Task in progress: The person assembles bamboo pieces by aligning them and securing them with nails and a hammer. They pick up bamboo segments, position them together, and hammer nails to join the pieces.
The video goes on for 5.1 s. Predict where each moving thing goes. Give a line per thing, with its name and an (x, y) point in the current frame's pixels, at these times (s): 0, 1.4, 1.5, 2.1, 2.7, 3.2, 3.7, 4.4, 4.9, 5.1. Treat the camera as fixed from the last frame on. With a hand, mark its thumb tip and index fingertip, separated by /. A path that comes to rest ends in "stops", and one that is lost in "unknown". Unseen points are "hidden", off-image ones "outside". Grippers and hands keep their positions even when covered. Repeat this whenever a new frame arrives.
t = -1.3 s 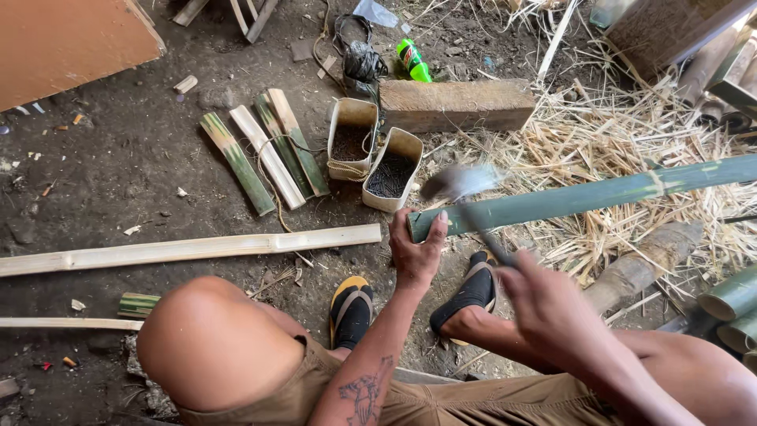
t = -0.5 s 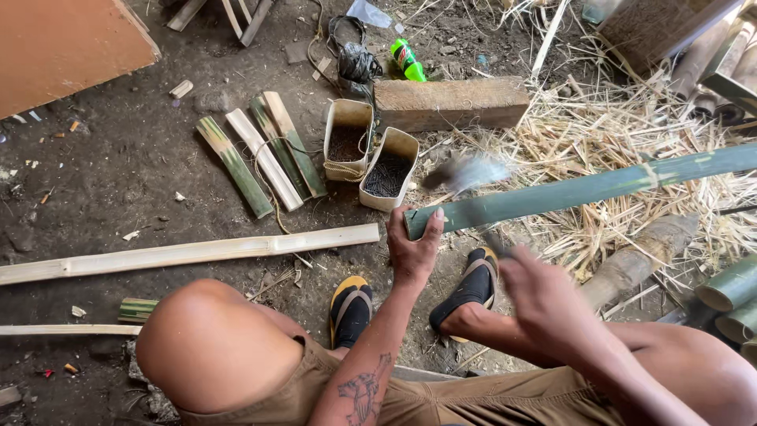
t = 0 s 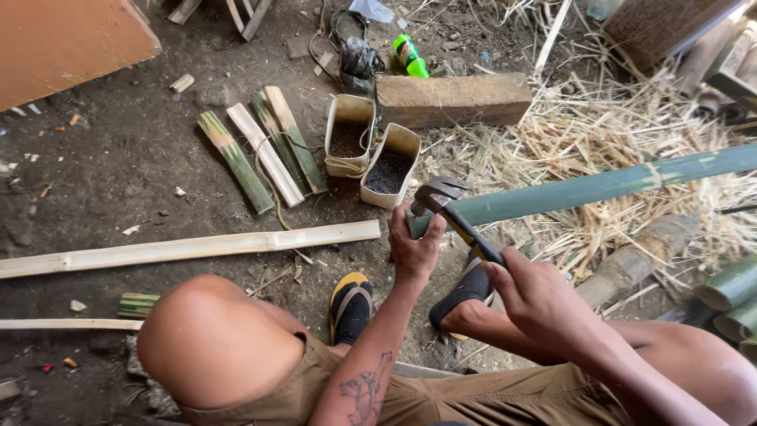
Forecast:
claw hammer with black and yellow handle: (464, 227) (491, 208) (460, 230) (468, 166) (459, 129) (452, 131) (462, 124) (455, 126) (457, 137) (468, 136)
single dark nail: hidden hidden hidden hidden hidden hidden hidden (397, 149) (424, 208) (428, 211)
left hand: (442, 215)/(419, 214) (444, 214)/(419, 206) (446, 214)/(420, 205) (414, 211)/(428, 216) (389, 180)/(390, 182) (391, 192)/(390, 194) (393, 176)/(392, 174) (398, 161)/(402, 152) (423, 216)/(424, 200) (431, 225)/(430, 212)
right hand: (492, 272)/(504, 277) (502, 258)/(509, 270) (488, 267)/(504, 275) (465, 218)/(481, 213) (454, 172)/(447, 166) (449, 174)/(445, 172) (456, 167)/(452, 161) (448, 172)/(447, 170) (453, 176)/(454, 171) (456, 177)/(458, 168)

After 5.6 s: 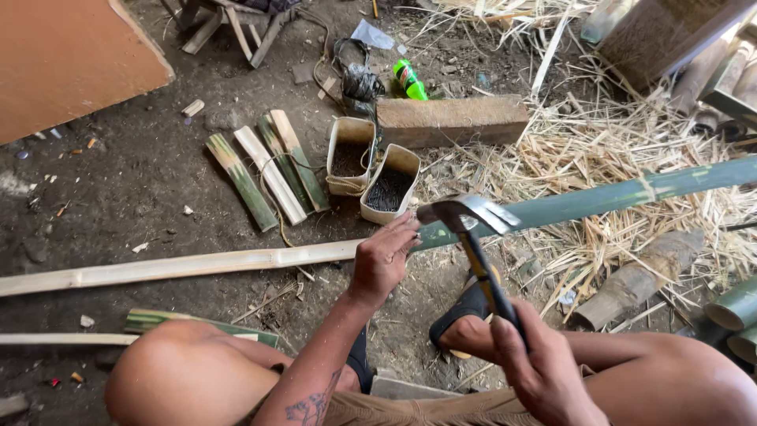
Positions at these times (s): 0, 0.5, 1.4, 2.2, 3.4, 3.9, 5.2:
claw hammer with black and yellow handle: (481, 267) (523, 283) (469, 281) (528, 301) (581, 354) (527, 328) (470, 270)
left hand: (416, 239)/(417, 229) (412, 241)/(417, 230) (410, 239)/(415, 231) (417, 238)/(416, 231) (425, 256)/(411, 219) stops
right hand: (503, 327)/(495, 311) (524, 325)/(518, 323) (490, 331)/(498, 334) (521, 333)/(510, 327) (541, 388)/(518, 365) (486, 350)/(492, 339) (483, 322)/(488, 326)

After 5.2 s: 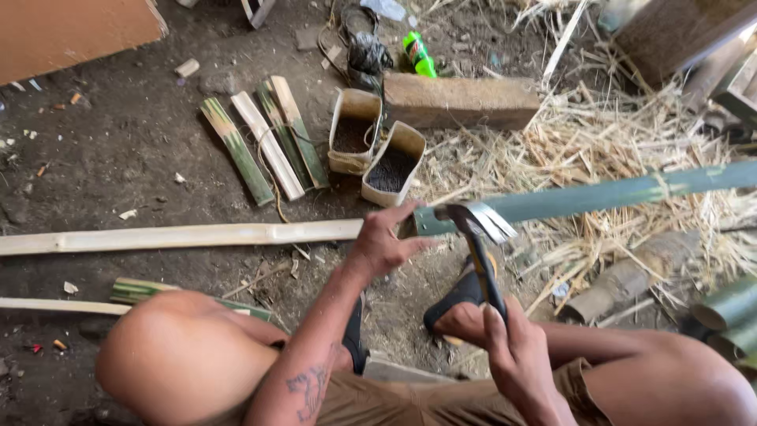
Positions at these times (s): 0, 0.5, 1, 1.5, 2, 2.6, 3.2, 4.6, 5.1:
claw hammer with black and yellow handle: (481, 263) (474, 273) (468, 221) (437, 124) (440, 115) (444, 111) (492, 133) (472, 211) (489, 249)
small bunch of thin nails: hidden hidden hidden hidden hidden (361, 130) (394, 163) hidden hidden
left hand: (436, 244)/(426, 204) (437, 249)/(425, 206) (428, 243)/(426, 211) (369, 142)/(371, 138) (361, 150)/(362, 151) (359, 121)/(358, 121) (392, 152)/(397, 157) (416, 207)/(420, 208) (421, 198)/(422, 193)
right hand: (492, 316)/(495, 320) (486, 319)/(493, 323) (461, 276)/(470, 273) (421, 152)/(421, 145) (423, 150)/(423, 150) (427, 136)/(429, 137) (456, 159)/(463, 159) (473, 251)/(476, 230) (494, 296)/(499, 259)

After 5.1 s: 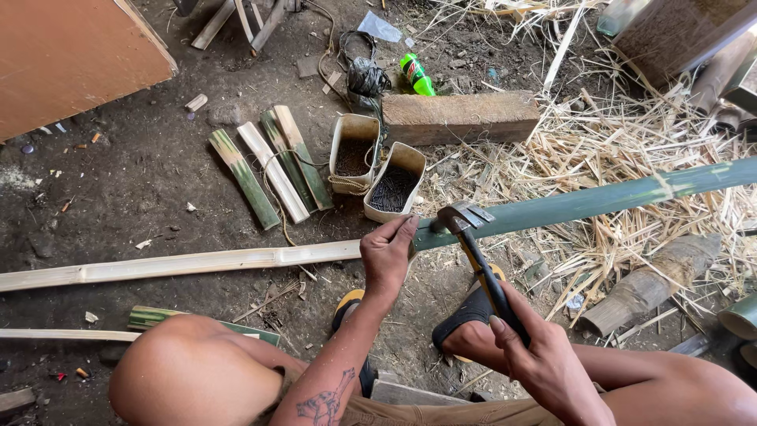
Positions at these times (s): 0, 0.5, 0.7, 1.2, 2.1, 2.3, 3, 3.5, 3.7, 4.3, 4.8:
claw hammer with black and yellow handle: (483, 270) (478, 259) (474, 247) (478, 253) (532, 218) (472, 249) (472, 252) (438, 162) (437, 165) (436, 162) (443, 163)
left hand: (414, 220)/(415, 215) (416, 228)/(413, 221) (419, 230)/(418, 228) (422, 232)/(418, 225) (440, 255)/(422, 220) (439, 253)/(424, 219) (439, 254)/(426, 225) (393, 215)/(398, 194) (398, 214)/(401, 191) (395, 195)/(430, 191) (388, 207)/(402, 201)
right hand: (489, 319)/(495, 280) (507, 325)/(504, 269) (494, 308)/(490, 249) (510, 309)/(498, 260) (535, 294)/(543, 233) (504, 305)/(495, 258) (494, 301)/(500, 256) (412, 221)/(427, 205) (416, 227)/(432, 216) (411, 226)/(429, 214) (419, 217)/(432, 205)

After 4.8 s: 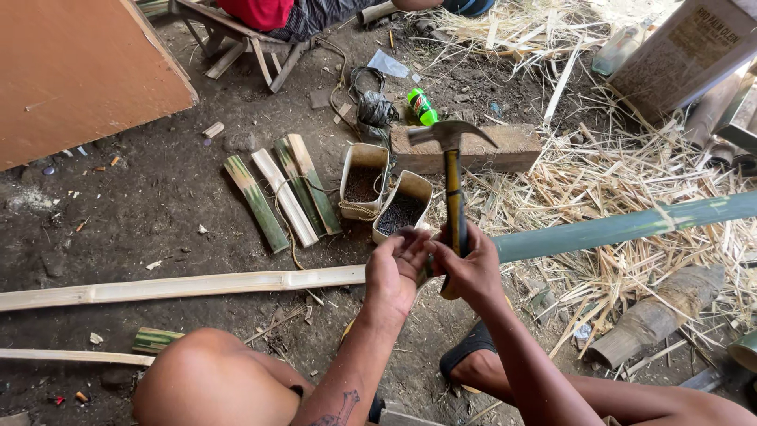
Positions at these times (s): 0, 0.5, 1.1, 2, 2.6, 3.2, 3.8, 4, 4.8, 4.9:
claw hammer with black and yellow handle: (453, 192) (471, 194) (466, 199) (492, 276) (489, 291) (505, 266) (472, 290) (490, 274) (478, 272) (477, 269)
left hand: (399, 233)/(412, 227) (437, 243)/(441, 234) (431, 257)/(428, 249) (433, 256)/(431, 251) (443, 287)/(422, 230) (434, 279)/(418, 238) (434, 280)/(421, 237) (434, 281)/(421, 239) (387, 247)/(398, 224) (382, 242)/(396, 220)
right hand: (431, 243)/(442, 231) (443, 232)/(453, 225) (451, 225)/(455, 238) (519, 335)/(525, 333) (514, 340)/(524, 347) (529, 334)/(530, 331) (498, 338)/(510, 334) (510, 336)/(517, 336) (486, 312)/(496, 318) (485, 310)/(493, 315)

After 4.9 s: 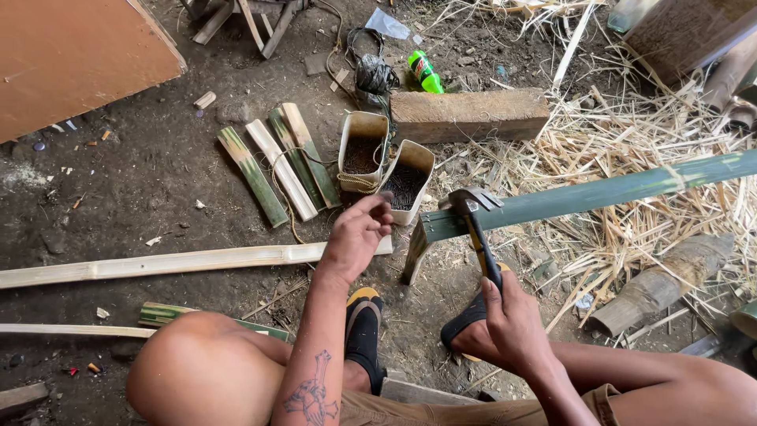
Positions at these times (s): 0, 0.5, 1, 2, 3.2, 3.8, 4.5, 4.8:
claw hammer with black and yellow handle: (479, 243) (478, 238) (477, 239) (480, 242) (490, 266) (469, 263) (479, 271) (498, 281)
left hand: (381, 215)/(395, 193) (387, 221)/(397, 204) (383, 216)/(387, 200) (435, 225)/(434, 219) (436, 227)/(433, 218) (436, 238)/(421, 196) (435, 244)/(421, 199) (432, 244)/(420, 200)
right hand: (486, 284)/(494, 289) (481, 278)/(491, 288) (480, 281)/(490, 289) (481, 278)/(487, 284) (500, 315)/(505, 315) (490, 318)/(492, 315) (501, 319)/(506, 319) (501, 327)/(503, 323)

